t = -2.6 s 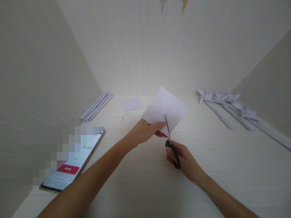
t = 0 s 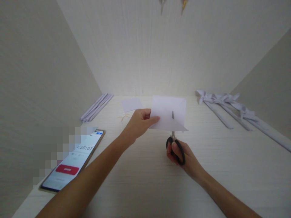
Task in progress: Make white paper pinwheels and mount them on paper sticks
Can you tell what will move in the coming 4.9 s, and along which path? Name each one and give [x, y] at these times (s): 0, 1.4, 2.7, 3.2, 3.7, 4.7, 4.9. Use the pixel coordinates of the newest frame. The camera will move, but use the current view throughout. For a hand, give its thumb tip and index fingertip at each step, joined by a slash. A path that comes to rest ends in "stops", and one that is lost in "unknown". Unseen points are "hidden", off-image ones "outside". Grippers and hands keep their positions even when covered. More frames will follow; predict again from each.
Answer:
creased white paper square: [168, 113] [151, 99] [155, 101] stops
black-handled scissors: [173, 138] [168, 143] stops
left hand: [161, 117]/[162, 119] [157, 110]/[156, 113] [160, 112]/[159, 113] stops
right hand: [170, 142]/[172, 153] [164, 148]/[168, 157] stops

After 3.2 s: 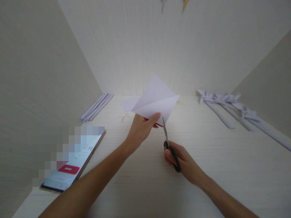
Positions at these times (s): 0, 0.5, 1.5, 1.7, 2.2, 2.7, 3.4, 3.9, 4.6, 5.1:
creased white paper square: [156, 101] [157, 101] [157, 101] [157, 101] [157, 100] [156, 100] [156, 100] [162, 104] [164, 107] [164, 107]
left hand: [161, 113]/[160, 113] [162, 112]/[159, 113] [162, 112]/[159, 113] [162, 112]/[160, 114] [162, 112]/[159, 113] [162, 112]/[160, 114] [161, 112]/[160, 114] [164, 116]/[163, 114] [165, 119]/[165, 119] [165, 119]/[165, 119]

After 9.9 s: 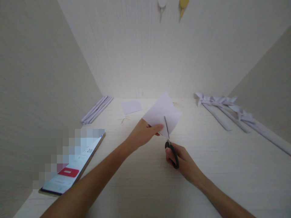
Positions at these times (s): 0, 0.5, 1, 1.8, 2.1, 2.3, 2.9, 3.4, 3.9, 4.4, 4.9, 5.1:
creased white paper square: [163, 114] [163, 114] [163, 114] [142, 102] [153, 126] [158, 130] [150, 130] [143, 130] [146, 130] stops
black-handled scissors: [169, 142] [169, 142] [169, 142] [174, 139] [182, 134] [181, 134] [180, 133] stops
left hand: [163, 126]/[165, 125] [164, 125]/[164, 125] [163, 126]/[165, 124] [151, 115]/[151, 113] [158, 136]/[159, 136] [162, 141]/[162, 149] [160, 139]/[159, 144] [156, 137]/[153, 140] [157, 138]/[155, 143] [159, 139]/[156, 142] stops
right hand: [164, 147]/[169, 158] [164, 147]/[169, 157] [164, 147]/[169, 158] [168, 144]/[170, 155] [169, 138]/[172, 141] [166, 139]/[173, 143] [165, 141]/[169, 142] [162, 145]/[167, 141] [160, 147]/[167, 143] [161, 144]/[168, 142] stops

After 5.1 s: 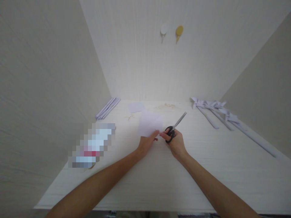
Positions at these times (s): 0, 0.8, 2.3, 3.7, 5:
creased white paper square: [151, 124] [150, 123] [138, 118] [139, 119] [144, 119]
black-handled scissors: [174, 127] [174, 127] [159, 140] [159, 140] [169, 128]
left hand: [158, 130]/[158, 131] [157, 129]/[157, 133] [147, 122]/[148, 123] [147, 122]/[148, 123] [152, 125]/[152, 125]
right hand: [160, 133]/[166, 133] [162, 131]/[165, 133] [155, 143]/[165, 153] [156, 143]/[165, 153] [158, 135]/[163, 137]

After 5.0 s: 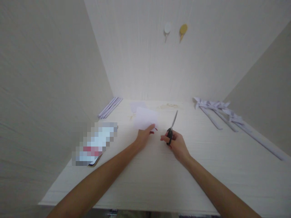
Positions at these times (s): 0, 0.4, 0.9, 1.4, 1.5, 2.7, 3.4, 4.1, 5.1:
creased white paper square: [146, 119] [155, 122] [153, 122] [158, 121] [159, 122] [154, 120] [156, 121] [156, 121] [149, 120]
left hand: [154, 124]/[154, 125] [161, 130]/[161, 133] [160, 129]/[159, 133] [158, 126]/[157, 125] [155, 123]/[155, 124] [160, 128]/[156, 131] [162, 130]/[160, 129] [162, 130]/[159, 133] [158, 126]/[157, 128]
right hand: [160, 135]/[165, 137] [164, 132]/[168, 134] [162, 135]/[167, 134] [163, 135]/[168, 135] [164, 134]/[169, 134] [162, 135]/[166, 135] [161, 135]/[167, 135] [162, 134]/[167, 134] [165, 131]/[166, 135]

